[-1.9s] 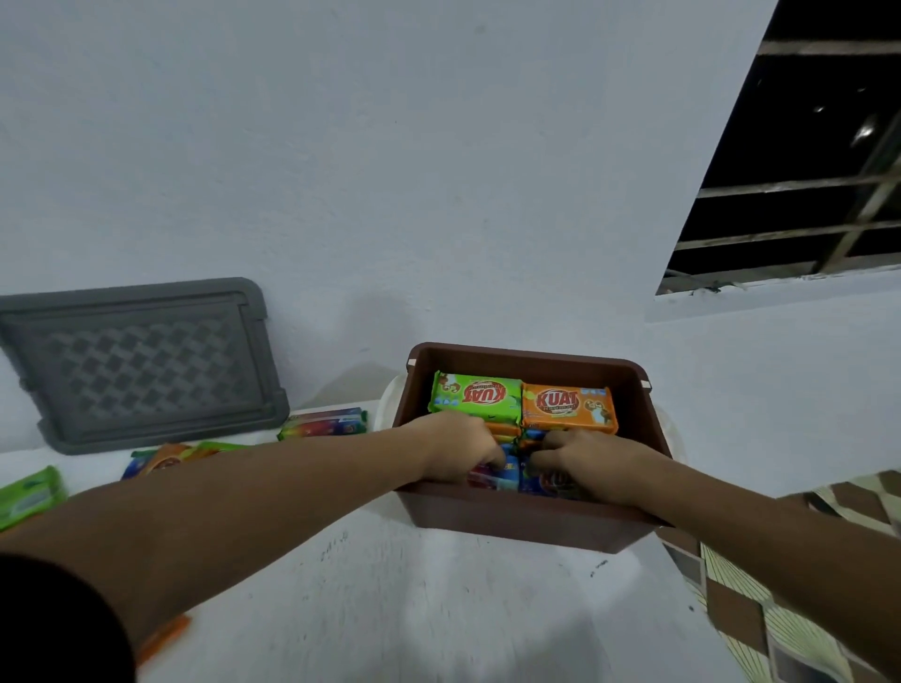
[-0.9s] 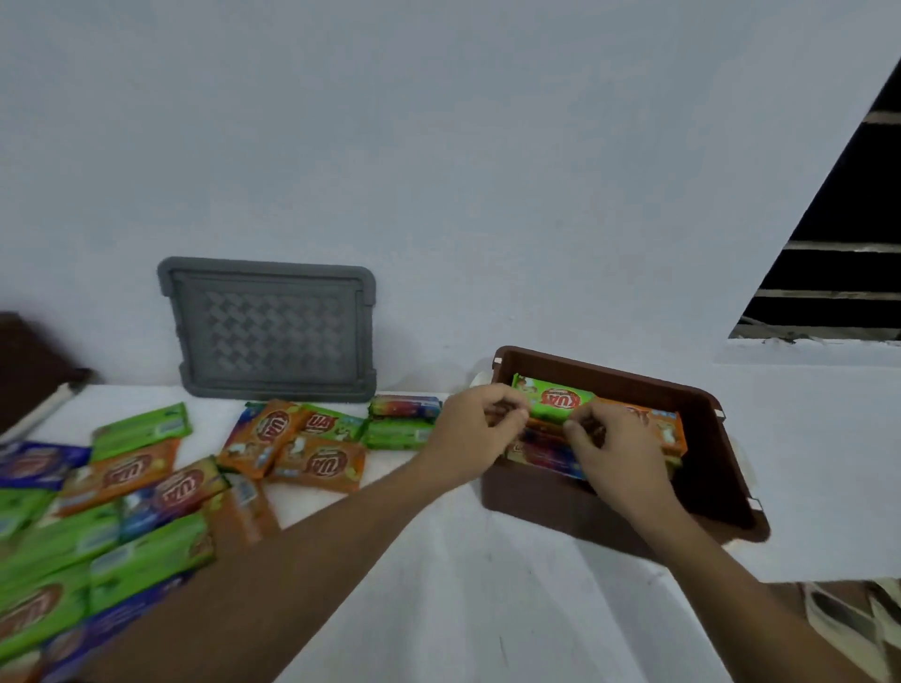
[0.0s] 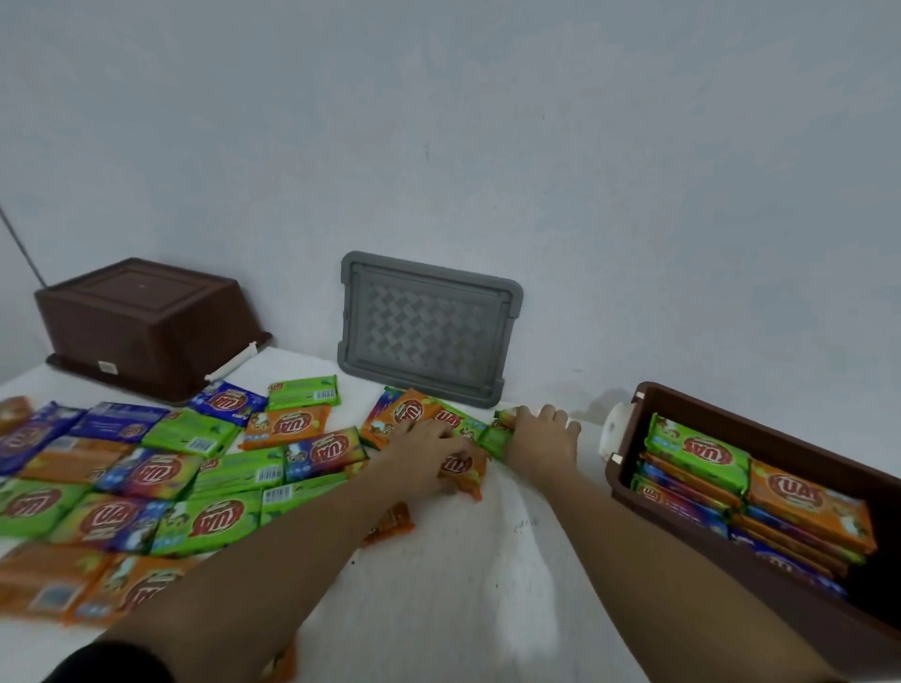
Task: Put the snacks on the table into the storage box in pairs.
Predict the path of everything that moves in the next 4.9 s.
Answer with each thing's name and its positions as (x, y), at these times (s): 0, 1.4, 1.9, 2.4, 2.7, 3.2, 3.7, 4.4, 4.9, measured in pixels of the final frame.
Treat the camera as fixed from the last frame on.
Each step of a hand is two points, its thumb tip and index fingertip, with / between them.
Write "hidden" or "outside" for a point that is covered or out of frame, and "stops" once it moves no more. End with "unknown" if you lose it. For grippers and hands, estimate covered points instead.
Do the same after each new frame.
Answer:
orange snack packet: (453, 465) (709, 476) (710, 523) (705, 523) (706, 522) (683, 506) stops
rainbow snack packet: (507, 418) (801, 500) (767, 557) (763, 556) (767, 551) (799, 563) stops
orange snack packet: (401, 415) (401, 415) (401, 415) (401, 415) (401, 415) (401, 415) (412, 417) (454, 381) (615, 383)
green snack packet: (494, 441) (494, 441) (494, 441) (494, 441) (494, 441) (494, 441) (491, 458) (513, 412) (686, 400)
left hand: (459, 485)/(471, 450) (708, 504)/(713, 467) (712, 530)/(726, 507) (704, 527)/(711, 506) (700, 527)/(719, 505) (646, 428)/(657, 427) (421, 432)/(411, 396) (456, 396)/(450, 381) (615, 412)/(618, 383)
right hand: (522, 437)/(523, 422) (808, 536)/(805, 501) (788, 571)/(750, 538) (773, 556)/(737, 516) (772, 567)/(751, 537) (692, 466)/(691, 476) (501, 450)/(503, 430) (505, 407)/(521, 402) (700, 416)/(706, 399)

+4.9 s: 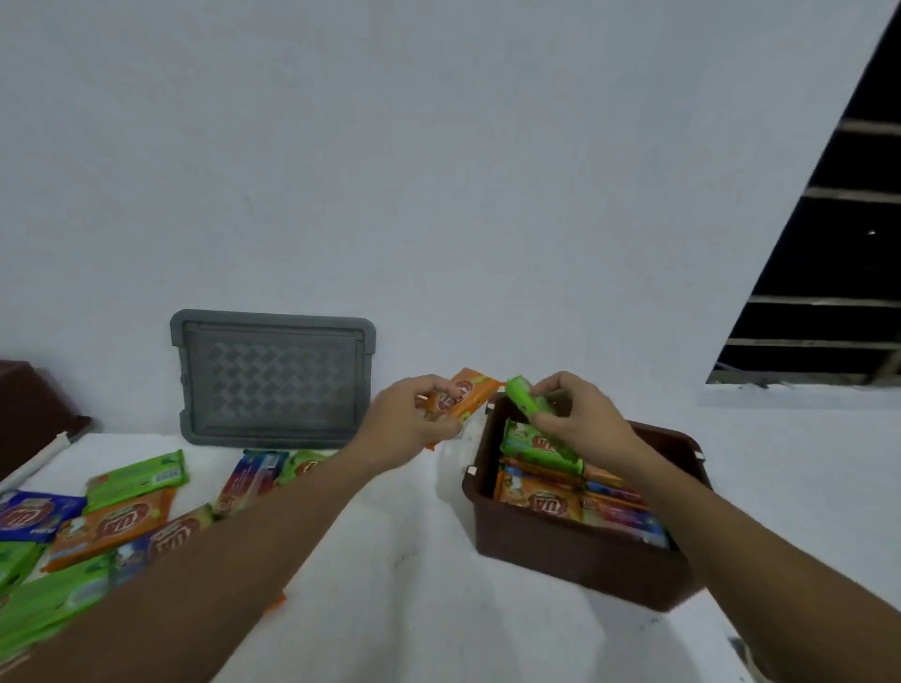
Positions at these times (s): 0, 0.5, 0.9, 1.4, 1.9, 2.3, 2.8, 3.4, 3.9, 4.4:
orange snack packet: (458, 399) (548, 489) (551, 495) (549, 494) (533, 492) stops
green snack packet: (528, 400) (621, 499) (616, 512) (618, 514) (627, 517) stops
orange snack packet: (217, 581) (217, 581) (217, 581) (217, 581) (217, 581) (217, 581) (215, 601) (272, 587) (375, 468) (546, 461)
green snack packet: (306, 466) (306, 466) (306, 466) (306, 466) (306, 466) (306, 466) (330, 484) (357, 500) (456, 420) (611, 469)
left hand: (461, 425)/(461, 397) (526, 499)/(552, 480) (535, 506)/(561, 484) (533, 500)/(564, 486) (484, 446)/(503, 442) (256, 537)/(273, 518) (219, 583)/(289, 551) (286, 601)/(308, 550) (388, 470)/(378, 470) (536, 482)/(541, 450)
right hand: (530, 414)/(534, 397) (638, 524)/(614, 484) (626, 536)/(597, 493) (615, 526)/(590, 492) (542, 466)/(533, 458) (370, 484)/(361, 464) (322, 509)/(331, 477) (334, 479)/(347, 497) (466, 404)/(450, 411) (629, 482)/(618, 472)

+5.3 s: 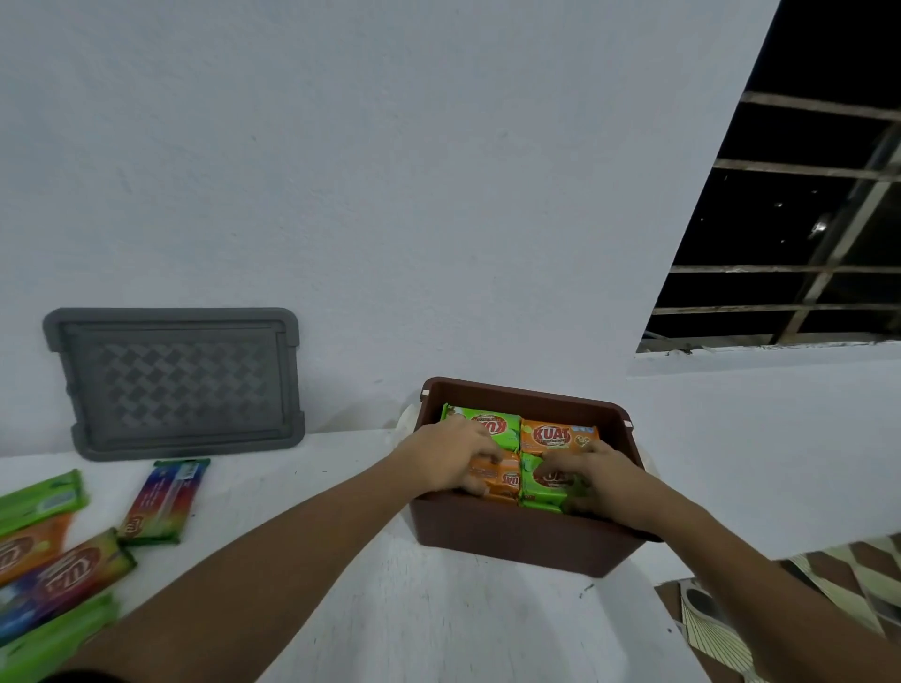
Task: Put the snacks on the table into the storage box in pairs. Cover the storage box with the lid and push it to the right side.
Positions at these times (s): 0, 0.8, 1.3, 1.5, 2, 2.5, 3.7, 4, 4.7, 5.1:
brown storage box: (524, 486) (516, 484) (392, 535) (334, 560) (319, 556) (299, 650) (299, 650) (299, 650) (299, 650) (317, 651)
grey box lid: (179, 383) (179, 383) (179, 383) (179, 383) (179, 383) (178, 374) (331, 488) (330, 532) (342, 533) (333, 532)
orange snack packet: (493, 475) (302, 563) (302, 563) (302, 563) (302, 563) (302, 563) hidden hidden hidden hidden
green snack packet: (552, 482) (424, 548) (424, 548) (424, 548) (424, 548) (424, 548) (424, 548) hidden hidden hidden
left hand: (490, 488)/(501, 455) (413, 455)/(407, 415) (266, 531)/(264, 477) (207, 560)/(198, 518) (170, 443)/(189, 454) (102, 392)/(59, 379) (236, 501)/(176, 490) (236, 546)/(171, 530) (232, 540)/(188, 498) (227, 543)/(194, 500)
right hand: (561, 504)/(532, 470) (626, 491)/(619, 450) (515, 524)/(510, 482) (467, 524)/(471, 493) (400, 409)/(423, 424) (273, 382)/(290, 384) (437, 448)/(472, 482) (440, 485)/(465, 520) (443, 493)/(486, 493) (451, 501)/(460, 478)

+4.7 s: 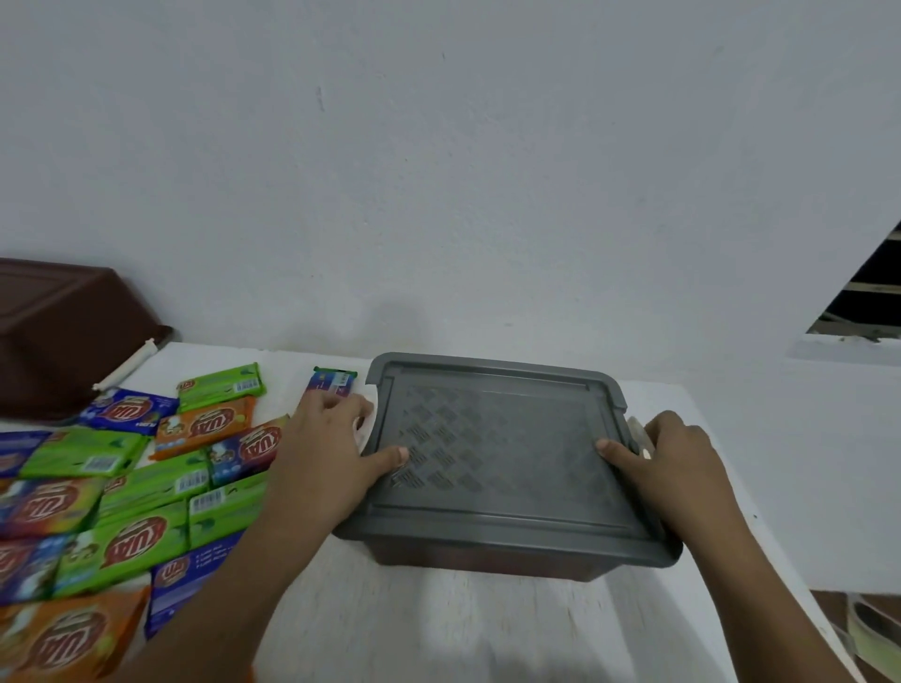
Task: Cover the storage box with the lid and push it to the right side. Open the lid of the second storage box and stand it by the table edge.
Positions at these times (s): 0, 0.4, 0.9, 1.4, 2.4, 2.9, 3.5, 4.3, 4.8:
brown storage box: (496, 552) (483, 549) (489, 549) (486, 533) (455, 453) stops
grey box lid: (503, 453) (495, 450) (496, 449) (504, 451) (402, 399) stops
brown storage box: (68, 335) (68, 335) (68, 335) (68, 335) (68, 335) (68, 335) (42, 343) outside outside
left hand: (407, 439)/(367, 397) (406, 441)/(375, 400) (405, 450)/(372, 402) (370, 482)/(351, 446) outside outside outside outside outside
right hand: (598, 437)/(643, 446) (609, 447)/(614, 427) (585, 462)/(620, 424) (476, 492)/(499, 452) (28, 554)/(77, 534) (22, 442)/(65, 424) (58, 403)/(86, 354) outside outside

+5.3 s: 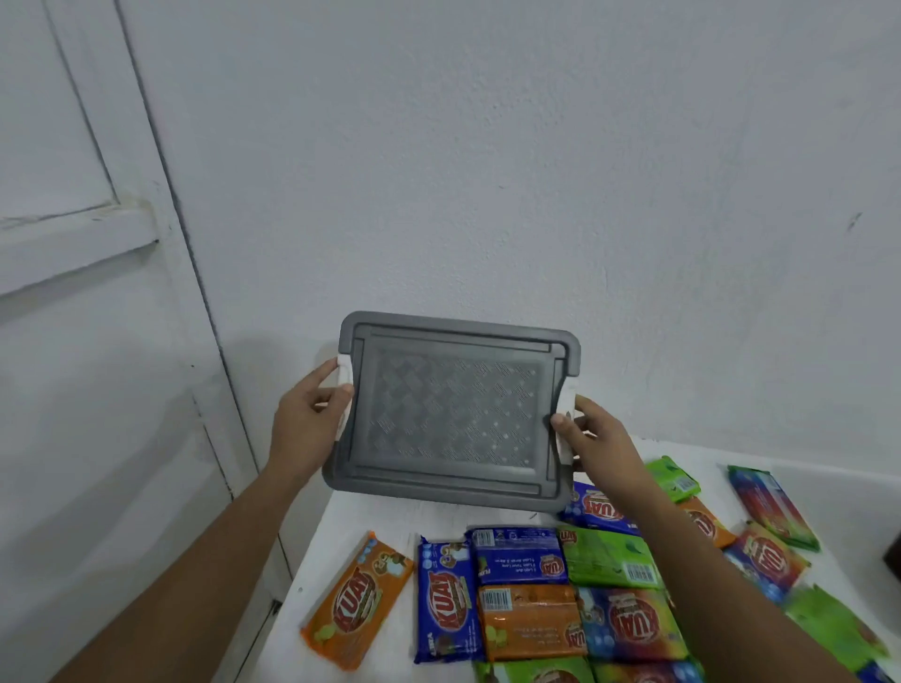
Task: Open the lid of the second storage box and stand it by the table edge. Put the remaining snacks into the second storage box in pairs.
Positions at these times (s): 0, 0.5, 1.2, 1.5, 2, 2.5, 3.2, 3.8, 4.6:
brown storage box: (450, 413) (438, 475) (440, 429) stops
grey box lid: (453, 411) (442, 408) (440, 408) (442, 408) (528, 360) (724, 352) (691, 386) stops
green snack packet: (672, 479) (672, 479) (672, 479) (672, 479) (672, 479) (672, 479) (672, 479) (676, 479) (612, 379)
rainbow snack packet: (773, 507) (773, 507) (773, 507) (773, 507) (773, 507) (773, 507) (773, 507) (775, 500) (726, 406)
left hand: (347, 381)/(336, 352) (356, 379)/(337, 384) (322, 396)/(329, 394) (334, 381)/(339, 382) (408, 331)/(408, 316) (634, 340)/(620, 308) (626, 399)/(596, 359) (665, 478)/(643, 463) (590, 350)/(594, 355)
right hand: (555, 410)/(545, 406) (534, 395)/(543, 404) (563, 413)/(549, 410) (548, 408)/(541, 397) (647, 374)/(652, 360) (822, 378)/(832, 367) (785, 404)/(791, 396) (777, 514)/(802, 528) (759, 383)/(765, 371)

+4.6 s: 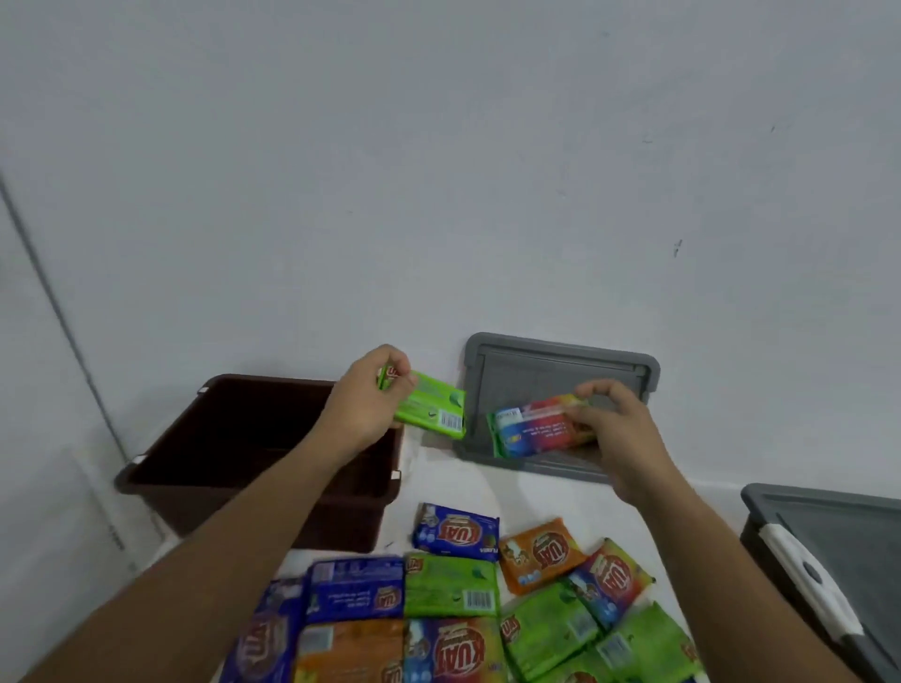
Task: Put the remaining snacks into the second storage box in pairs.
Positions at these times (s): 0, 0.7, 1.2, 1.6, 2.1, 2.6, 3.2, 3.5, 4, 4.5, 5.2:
green snack packet: (425, 403) (265, 442) (279, 455) (283, 458) (194, 469) stops
rainbow snack packet: (541, 427) (321, 445) (314, 455) (314, 457) (270, 473) (270, 473) (270, 473) (270, 473) (270, 473) hidden hidden
orange snack packet: (175, 633) (175, 633) (175, 633) (175, 633) (175, 633) (160, 660) (151, 647) (194, 488) (260, 440) (271, 446) (256, 459)
blue snack packet: (456, 531) (456, 531) (456, 531) (456, 531) (456, 531) (446, 530) (447, 515) (431, 420) (316, 443) (322, 449) (310, 454)
left hand: (412, 373)/(408, 379) (264, 432)/(258, 417) (272, 464)/(266, 439) (272, 460)/(268, 441) (254, 529)/(252, 527) (205, 634)/(234, 585) (190, 590)/(187, 564) (194, 434)/(186, 441) (262, 400)/(258, 407) (276, 459)/(263, 430) (291, 423)/(287, 401)
right hand: (570, 403)/(576, 391) (346, 418)/(352, 414) (339, 443)/(361, 432) (337, 457)/(353, 447) (358, 435)/(364, 434) (443, 527)/(489, 536) (458, 504)/(475, 477) (451, 396)/(462, 387) (329, 422)/(338, 412) (323, 450)/(352, 432) (328, 418)/(351, 424)

